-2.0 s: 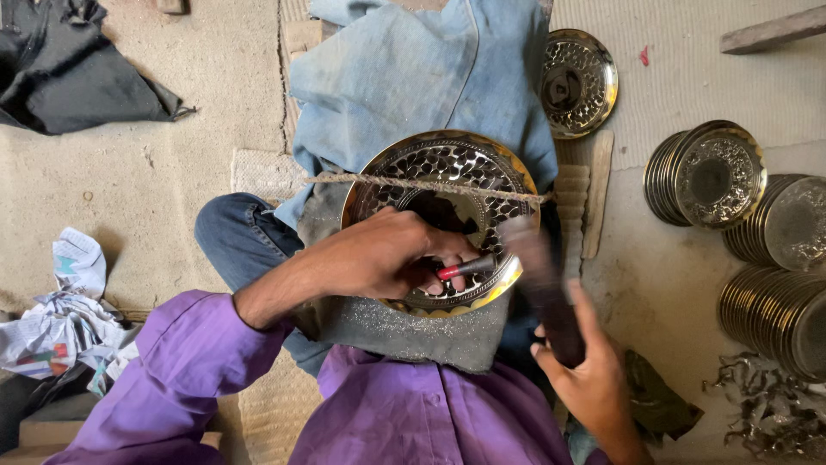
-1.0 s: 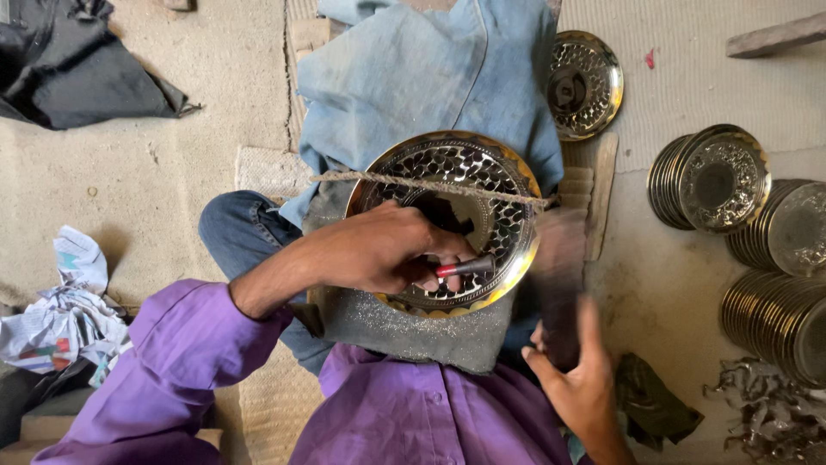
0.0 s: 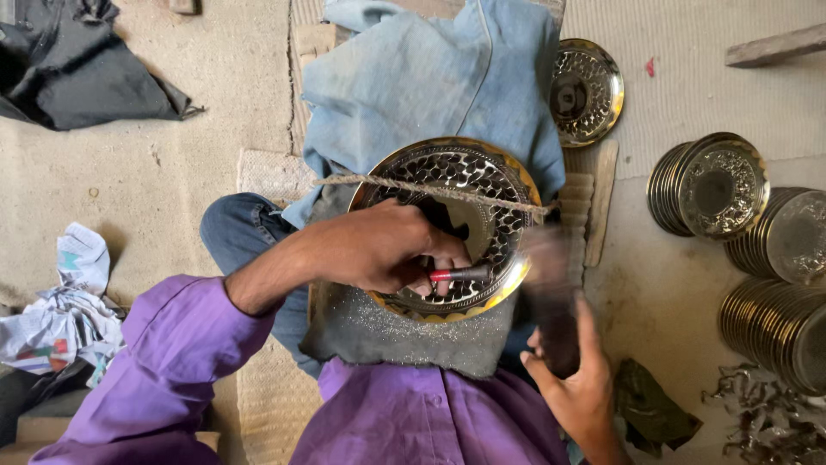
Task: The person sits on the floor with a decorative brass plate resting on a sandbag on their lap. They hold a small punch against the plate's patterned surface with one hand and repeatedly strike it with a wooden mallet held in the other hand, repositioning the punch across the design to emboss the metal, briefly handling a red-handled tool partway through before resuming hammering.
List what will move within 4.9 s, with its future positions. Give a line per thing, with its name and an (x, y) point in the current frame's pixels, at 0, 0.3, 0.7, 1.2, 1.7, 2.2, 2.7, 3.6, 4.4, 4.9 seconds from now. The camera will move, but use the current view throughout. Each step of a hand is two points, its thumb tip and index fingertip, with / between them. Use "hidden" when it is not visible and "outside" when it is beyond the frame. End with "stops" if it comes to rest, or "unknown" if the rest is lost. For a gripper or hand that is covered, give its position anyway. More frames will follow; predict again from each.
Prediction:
red-handled metal punch: (456, 274) (473, 249) (532, 343) (566, 382) (550, 359) (544, 363) (534, 362) (525, 345) (505, 330) (500, 329)
dark wooden mallet: (552, 300) (612, 325) (618, 334) (791, 394) (659, 338) (653, 316) (608, 324) (631, 309) (595, 314) (639, 302)
left hand: (425, 282)/(469, 267) (456, 269)/(497, 235) (520, 363)/(541, 324) (546, 395)/(587, 365) (528, 373)/(562, 343) (528, 378)/(564, 347) (523, 378)/(554, 342) (492, 356)/(546, 332) (481, 341)/(526, 317) (464, 339)/(523, 313)
right hand: (526, 354)/(574, 291) (551, 353)/(601, 325) (571, 372)/(612, 344) (684, 421)/(803, 393) (673, 392)/(720, 333) (661, 377)/(706, 318) (660, 368)/(666, 315) (636, 370)/(670, 294) (622, 358)/(651, 301) (608, 361)/(653, 284)

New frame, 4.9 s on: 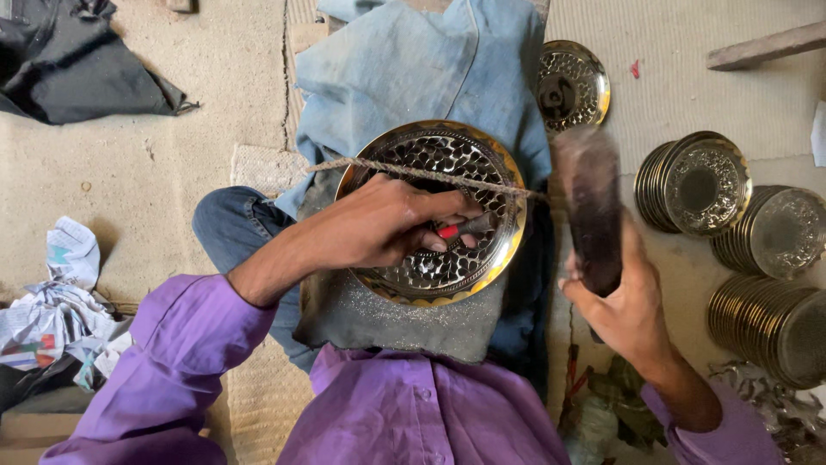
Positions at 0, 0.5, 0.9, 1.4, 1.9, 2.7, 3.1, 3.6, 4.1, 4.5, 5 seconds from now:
large patterned brass plate: (431, 212) (431, 212) (431, 212) (431, 212) (431, 212) (431, 212) (446, 225) (447, 224) (459, 227) (460, 221) (471, 232)
red-handled metal punch: (461, 229) (454, 222) (456, 218) (451, 216) (448, 214) (445, 223) (446, 313) (484, 262) (477, 277) (544, 257) (499, 261)
dark wooden mallet: (594, 217) (542, 232) (564, 225) (536, 234) (579, 224) (558, 253) (661, 235) (610, 277) (678, 235) (627, 246) (659, 224)
left hand: (429, 243)/(481, 208) (433, 236)/(472, 204) (425, 227)/(477, 198) (410, 220)/(470, 203) (408, 220)/(465, 201) (427, 238)/(473, 210) (454, 331)/(458, 290) (477, 285)/(489, 250) (492, 299)/(476, 251) (556, 284)/(551, 230) (506, 274)/(499, 233)
right hand: (568, 277)/(606, 197) (571, 274)/(574, 211) (558, 271)/(580, 228) (555, 273)/(575, 220) (536, 269)/(570, 220) (505, 291)/(562, 242) (559, 286)/(624, 248) (547, 318)/(588, 283) (591, 279)/(634, 254) (574, 290)/(602, 259) (583, 286)/(618, 255)

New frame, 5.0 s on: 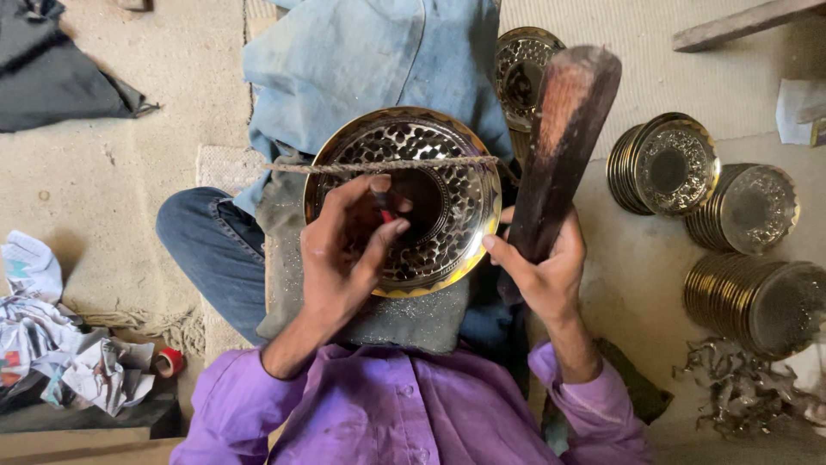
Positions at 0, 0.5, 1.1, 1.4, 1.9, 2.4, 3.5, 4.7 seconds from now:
red-handled metal punch: (385, 209) (433, 214) (446, 198) (456, 194) (450, 195) (448, 201) (435, 208) (434, 213)
dark wooden mallet: (558, 168) (550, 199) (548, 128) (581, 110) (524, 122) (507, 170) (511, 145) (512, 175)
left hand: (396, 223)/(380, 179) (447, 238)/(431, 182) (456, 224)/(441, 172) (467, 217)/(456, 167) (457, 221)/(444, 170) (457, 225)/(444, 176) (439, 234)/(439, 179) (430, 240)/(439, 187)
right hand: (490, 238)/(523, 205) (491, 249)/(522, 216) (541, 217)/(585, 133) (557, 187)/(599, 79) (573, 189)/(545, 99) (579, 206)/(521, 142) (562, 219)/(534, 123) (555, 240)/(535, 148)

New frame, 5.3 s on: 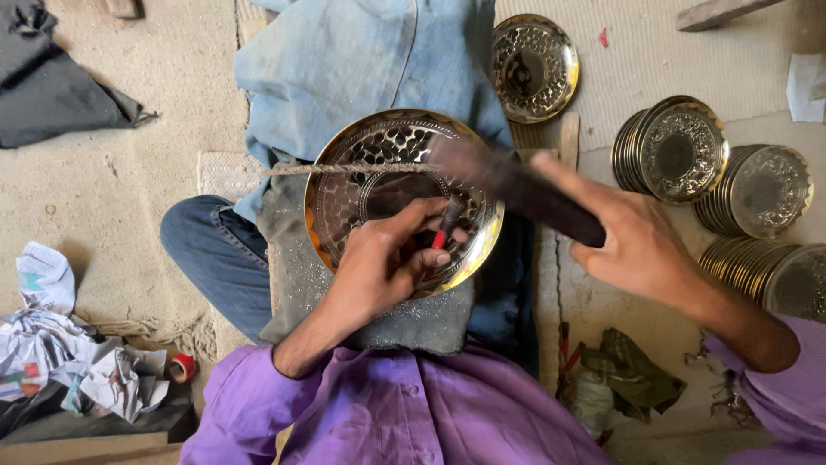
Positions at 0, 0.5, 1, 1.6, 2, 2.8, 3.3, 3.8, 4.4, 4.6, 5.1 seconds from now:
red-handled metal punch: (444, 229) (441, 231) (437, 236) (439, 238) (442, 239) (435, 240) (433, 241) (423, 239) (415, 240) (407, 238) (397, 234)
dark wooden mallet: (520, 191) (545, 159) (511, 209) (534, 186) (548, 189) (534, 200) (511, 221) (529, 202) (503, 230) (493, 234) (513, 221)
left hand: (435, 256)/(450, 202) (435, 258)/(448, 201) (431, 264)/(444, 212) (432, 263)/(448, 209) (431, 269)/(450, 219) (423, 270)/(440, 222) (409, 262)/(443, 219) (399, 259)/(439, 217) (378, 262)/(429, 222) (368, 261)/(420, 219) (369, 257)/(411, 215)
right hand: (579, 246)/(549, 158) (558, 250)/(566, 132) (571, 259)/(539, 187) (560, 263)/(561, 167) (549, 279)/(566, 170) (555, 271)/(556, 184) (559, 275)/(544, 200) (532, 284)/(548, 186) (529, 283)/(534, 206) (526, 282)/(522, 212) (504, 292)/(530, 205)

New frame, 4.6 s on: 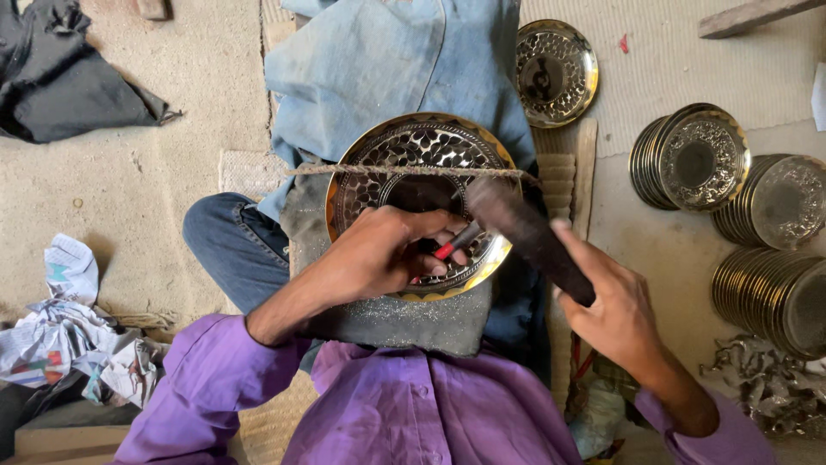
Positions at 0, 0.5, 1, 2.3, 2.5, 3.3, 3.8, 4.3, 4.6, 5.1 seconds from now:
red-handled metal punch: (453, 244) (444, 240) (430, 229) (400, 214) (395, 210) (385, 209) (377, 207) (369, 213) (364, 209) (355, 202)
dark wooden mallet: (532, 242) (551, 230) (556, 219) (523, 214) (520, 212) (495, 231) (505, 224) (458, 244) (480, 233) (478, 227)
left hand: (414, 265)/(467, 226) (415, 261)/(459, 222) (400, 251)/(442, 211) (376, 234)/(412, 198) (373, 231)/(412, 192) (360, 233)/(398, 196) (356, 229)/(392, 201) (340, 230)/(382, 203) (336, 226)/(375, 202) (328, 217)/(371, 196)
right hand: (562, 290)/(565, 222) (540, 299)/(569, 214) (522, 293)/(567, 209) (496, 285)/(543, 204) (488, 286)/(531, 203) (479, 298)/(521, 217) (466, 293)/(514, 211) (470, 299)/(482, 231) (453, 301)/(494, 224) (451, 293)/(488, 223)

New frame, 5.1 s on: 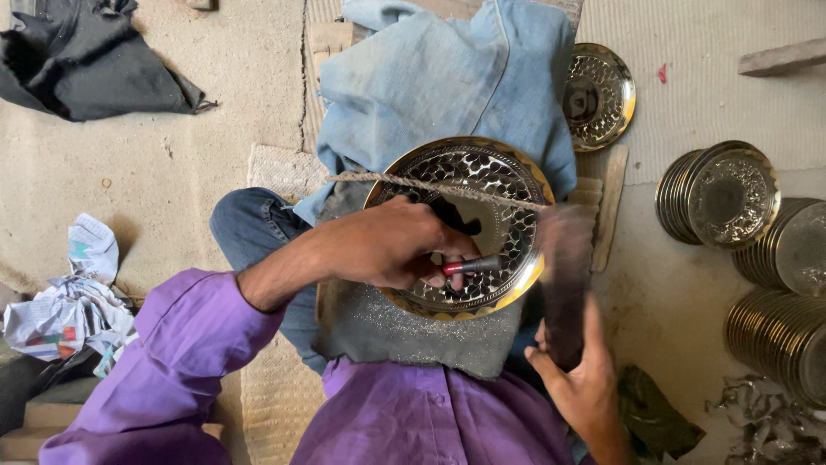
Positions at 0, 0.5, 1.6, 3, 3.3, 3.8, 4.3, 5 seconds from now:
red-handled metal punch: (467, 266) (484, 230) (540, 290) (520, 284) (499, 277) (269, 299) (328, 376) (332, 361)
dark wooden mallet: (564, 288) (588, 290) (606, 263) (584, 251) (610, 242) (588, 335) (603, 381) (603, 381)
left hand: (438, 277)/(485, 262) (468, 250)/(498, 207) (523, 306)/(553, 267) (506, 300)/(537, 265) (492, 293)/(517, 262) (292, 299)/(253, 286) (346, 383)/(315, 378) (349, 368)/(318, 358)
right hand: (530, 349)/(575, 285) (553, 343)/(609, 289) (678, 324)/(671, 261) (660, 310)/(633, 240) (632, 306)/(668, 236) (583, 322)/(594, 299) (679, 402)/(698, 371) (644, 406)/(665, 392)

